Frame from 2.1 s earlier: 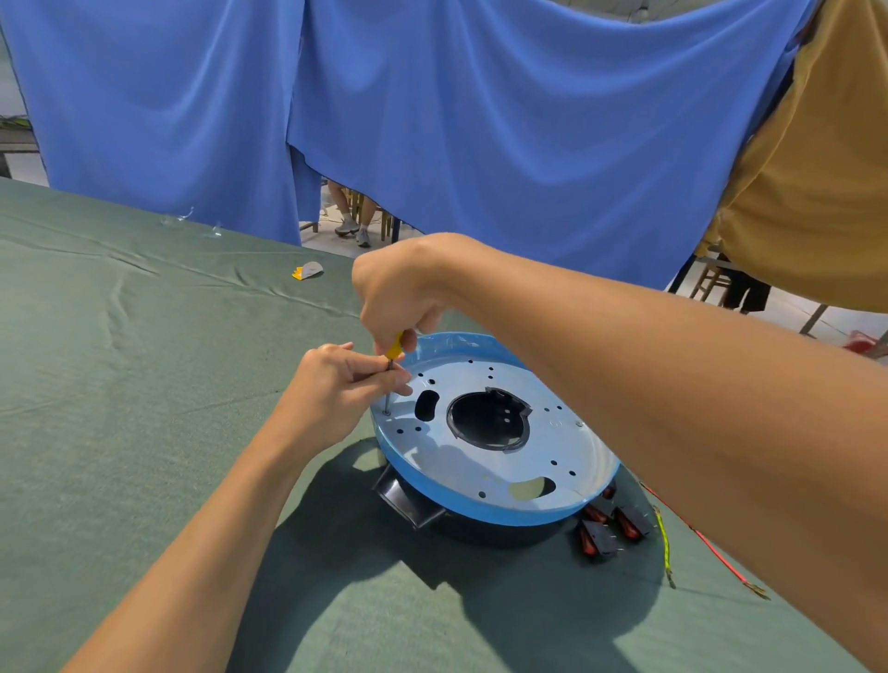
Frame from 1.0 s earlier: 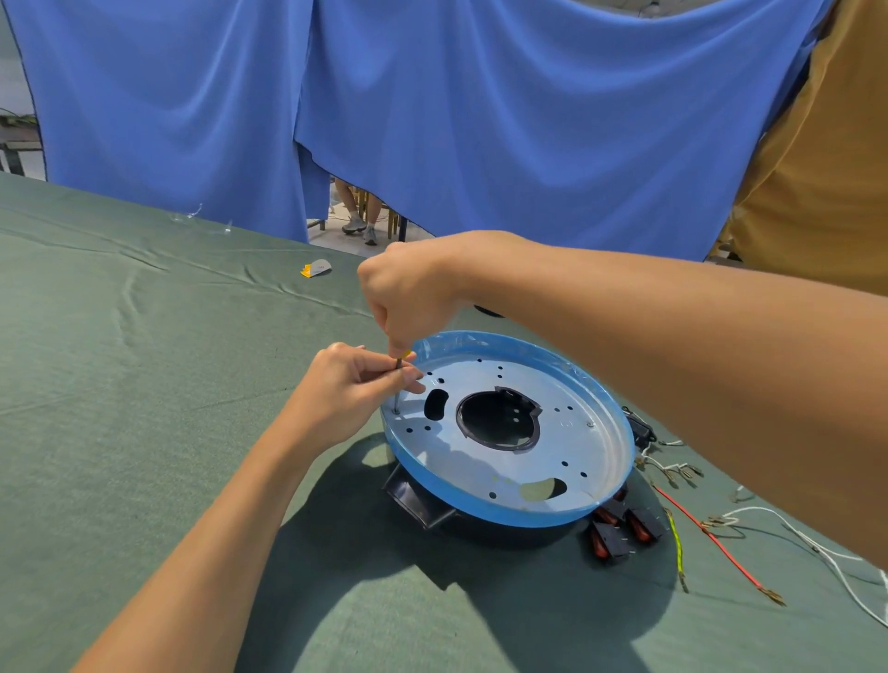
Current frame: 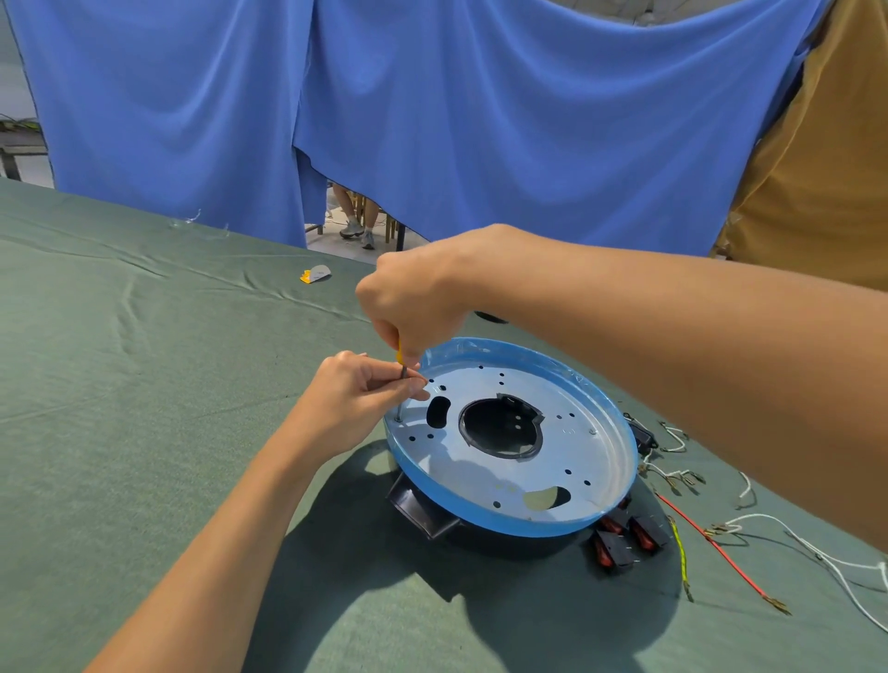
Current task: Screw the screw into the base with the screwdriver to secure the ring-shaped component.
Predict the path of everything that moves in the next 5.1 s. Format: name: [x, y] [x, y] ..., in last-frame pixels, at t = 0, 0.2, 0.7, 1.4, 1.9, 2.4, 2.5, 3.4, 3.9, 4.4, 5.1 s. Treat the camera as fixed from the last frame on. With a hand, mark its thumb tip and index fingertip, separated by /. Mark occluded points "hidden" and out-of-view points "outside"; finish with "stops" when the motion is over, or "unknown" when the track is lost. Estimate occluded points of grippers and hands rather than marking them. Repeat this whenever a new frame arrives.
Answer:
yellow-handled screwdriver: [401, 355] [403, 366] [417, 359] [406, 356] [415, 360] [418, 356] [416, 366] [414, 367] [403, 359] [414, 357] [485, 325]
left hand: [415, 384]/[425, 386] [416, 379]/[426, 383] [421, 388]/[427, 389] [414, 383]/[428, 388] [418, 376]/[427, 389] [420, 380]/[421, 389] [418, 378]/[423, 389] [418, 384]/[427, 386] [413, 382]/[422, 386] [420, 378]/[430, 386] [415, 375]/[408, 345]
right hand: [401, 350]/[411, 338] [391, 346]/[409, 331] [403, 347]/[425, 351] [389, 333]/[415, 345] [401, 351]/[420, 346] [397, 336]/[430, 343] [397, 355]/[423, 347] [395, 358]/[419, 331] [394, 338]/[412, 350] [419, 340]/[434, 367] [480, 304]/[505, 336]

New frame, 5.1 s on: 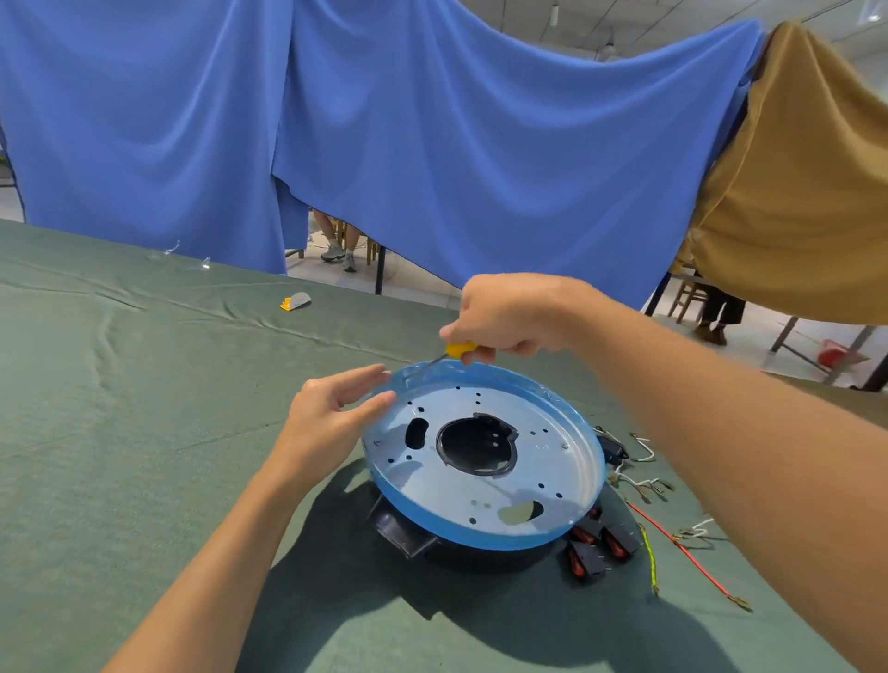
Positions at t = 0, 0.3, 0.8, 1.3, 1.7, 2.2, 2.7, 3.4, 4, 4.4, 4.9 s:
round blue base with black ring: [481, 455] [478, 454] [483, 445] [456, 387] [466, 337] [480, 408] [435, 429] [414, 427] [403, 416] [416, 414] [431, 416]
yellow-handled screwdriver: [457, 350] [551, 400] [584, 397] [593, 401] [626, 411] [645, 428] [582, 407] [558, 411] [551, 410] [553, 413] [584, 397]
left hand: [393, 399]/[386, 370] [388, 419]/[377, 443] [385, 419]/[387, 423] [401, 279]/[379, 276] [438, 345]/[439, 281] [422, 419]/[451, 384] [426, 513]/[408, 428] [535, 408]/[504, 392] [493, 428]/[481, 421] [496, 433]/[479, 433] [518, 428]/[477, 428]
right hand: [452, 329]/[476, 360] [556, 381]/[559, 418] [600, 390]/[578, 419] [610, 392]/[576, 413] [642, 405]/[605, 418] [662, 422]/[623, 434] [575, 400]/[571, 410] [549, 410]/[544, 418] [549, 411]/[547, 424] [547, 418]/[553, 429] [550, 400]/[554, 410]

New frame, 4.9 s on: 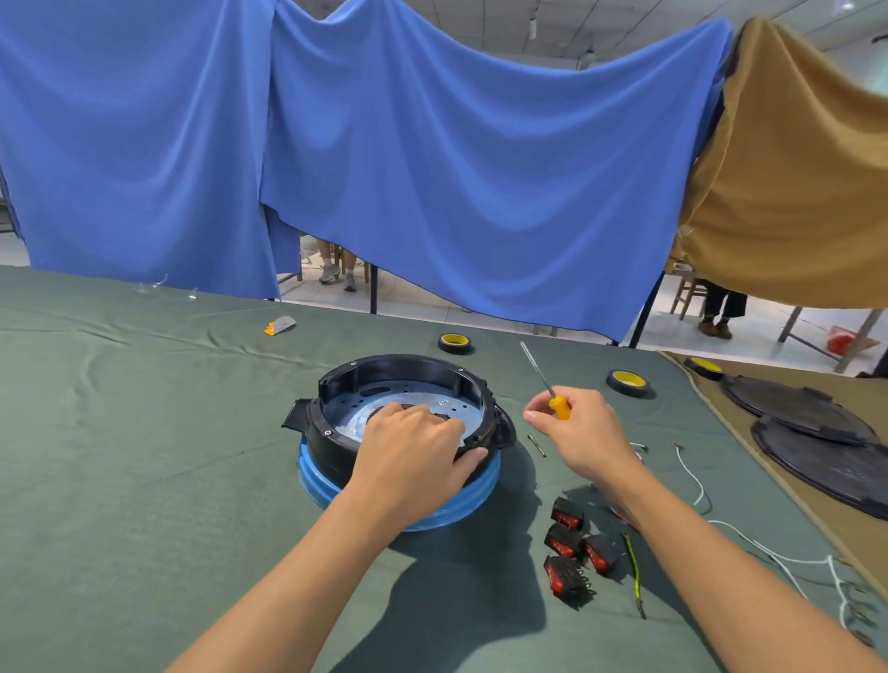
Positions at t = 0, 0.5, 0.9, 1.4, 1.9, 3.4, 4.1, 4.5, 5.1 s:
round blue base with black ring: [400, 434] [397, 434] [396, 434] [398, 436] [400, 435] [404, 432] [400, 425] [399, 408] [422, 343]
yellow-handled screwdriver: [559, 405] [515, 421] [509, 425] [512, 430] [554, 398] [551, 423] [562, 399] [595, 389] [595, 354]
long metal screw: [536, 445] [536, 445] [536, 445] [536, 445] [536, 445] [521, 442] [530, 403] [560, 392] hidden
left hand: [489, 441]/[449, 443] [468, 446]/[442, 460] [469, 444]/[442, 458] [468, 444]/[442, 459] [469, 445]/[448, 432] [463, 449]/[464, 439] [455, 505]/[445, 418] [455, 463]/[432, 384] [422, 280]/[375, 263]
right hand: [526, 410]/[529, 420] [480, 428]/[477, 428] [476, 435]/[471, 435] [504, 433]/[471, 439] [533, 400]/[507, 398] [520, 432]/[515, 432] [529, 407]/[524, 404] [558, 390]/[551, 391] [543, 351]/[548, 351]

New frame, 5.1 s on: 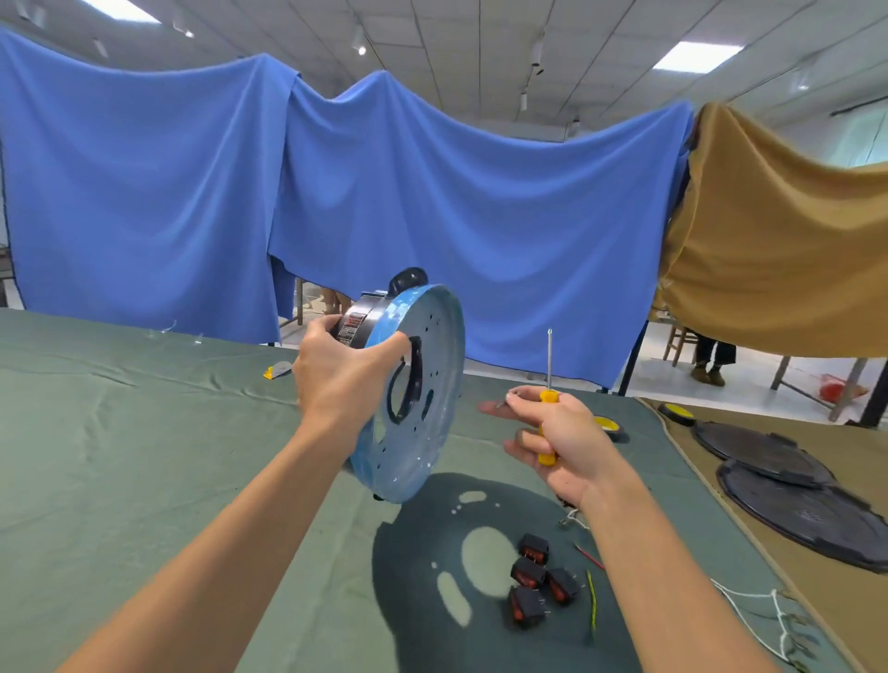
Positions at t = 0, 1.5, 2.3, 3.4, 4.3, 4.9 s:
round blue base with black ring: [400, 387] [421, 472] [435, 476] [438, 474] stops
yellow-handled screwdriver: [549, 398] [374, 405] [374, 413] [372, 419] [376, 426] [394, 385]
left hand: [399, 335]/[362, 319] [341, 425]/[361, 462] [353, 428]/[378, 462] stops
right hand: [506, 395]/[510, 395] [357, 423]/[353, 424] [366, 431]/[363, 433] [356, 443]/[357, 439] [357, 444]/[375, 444] [392, 385]/[389, 383]

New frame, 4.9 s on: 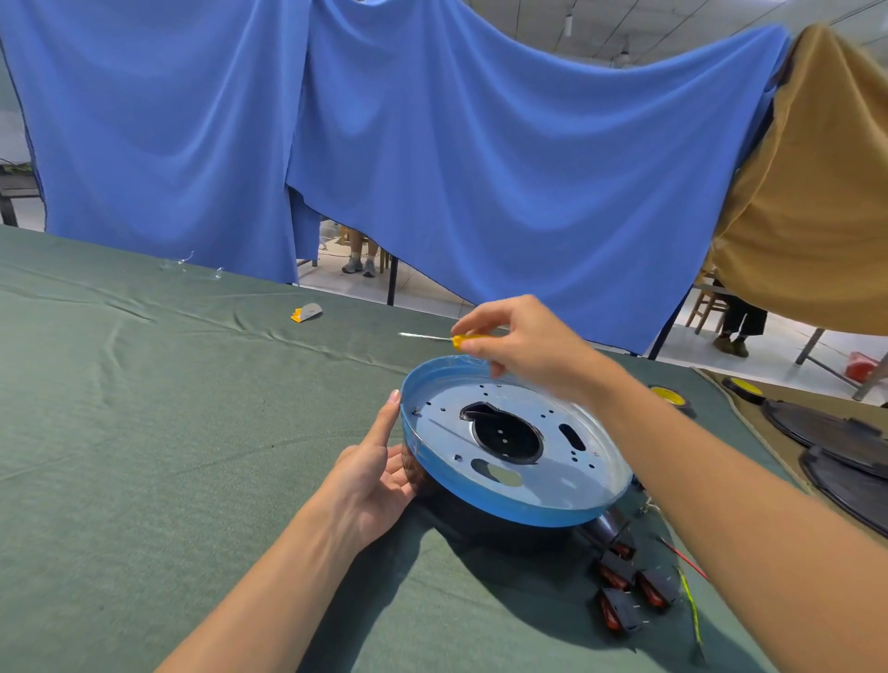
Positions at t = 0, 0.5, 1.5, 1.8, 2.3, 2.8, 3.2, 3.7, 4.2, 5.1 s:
yellow-handled screwdriver: [462, 341] [460, 351] [446, 354] [432, 352] [433, 353] [431, 351] [433, 353] [438, 354] [436, 357] [430, 353]
right hand: [461, 341]/[455, 339] [450, 321]/[457, 302] [429, 333]/[424, 307] [409, 327]/[406, 297] [423, 325]/[423, 311] [428, 320]/[419, 305] [425, 326]/[424, 309] [432, 324]/[432, 313] [402, 319]/[447, 320] [409, 312]/[436, 316]

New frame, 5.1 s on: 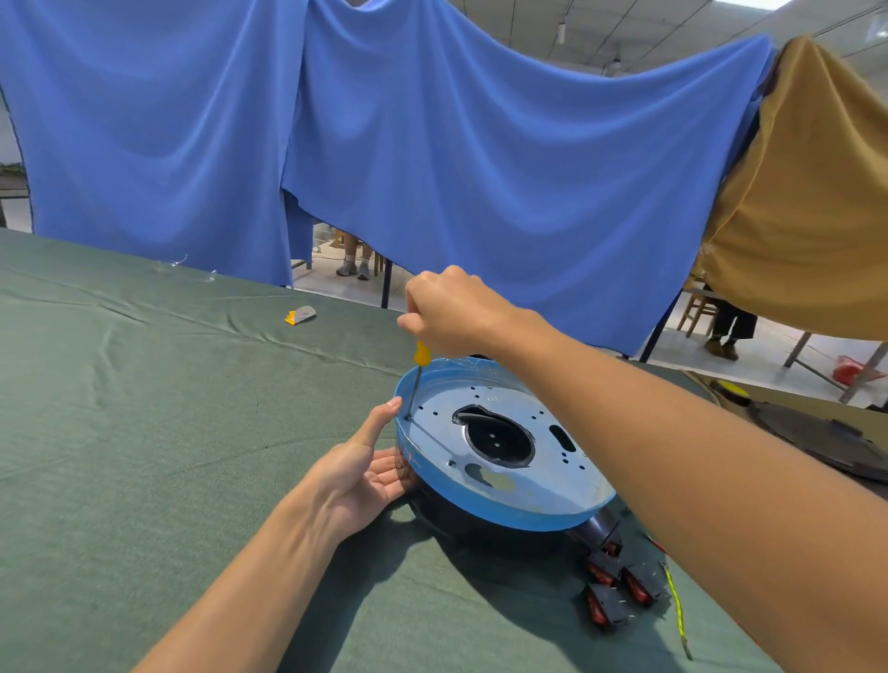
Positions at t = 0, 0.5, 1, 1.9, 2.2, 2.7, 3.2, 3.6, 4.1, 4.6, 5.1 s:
round blue base with black ring: [502, 447] [503, 447] [504, 447] [504, 447] [504, 447] [503, 448] [503, 448] [505, 448] [505, 448] [513, 455] [508, 467]
yellow-handled screwdriver: [422, 355] [422, 355] [418, 356] [421, 359] [422, 363] [419, 362] [420, 360] [423, 358] [423, 363] [431, 355] [425, 384]
long metal screw: [408, 419] [407, 418] [408, 418] [408, 418] [408, 418] [408, 419] [408, 418] [409, 419] [408, 418] [414, 421] [409, 452]
left hand: [414, 406]/[417, 444] [414, 407]/[416, 447] [413, 406]/[415, 444] [414, 407]/[417, 444] [413, 406]/[420, 441] [414, 406]/[419, 440] [414, 406]/[416, 444] [414, 405]/[418, 443] [413, 406]/[418, 442] [414, 403]/[411, 463] [407, 409]/[404, 463]
right hand: [402, 315]/[428, 319] [406, 316]/[435, 323] [395, 317]/[419, 317] [416, 324]/[416, 320] [401, 337]/[418, 324] [395, 325]/[425, 326] [389, 325]/[425, 329] [417, 321]/[436, 328] [410, 340]/[418, 328] [399, 323]/[424, 327] [418, 346]/[412, 351]

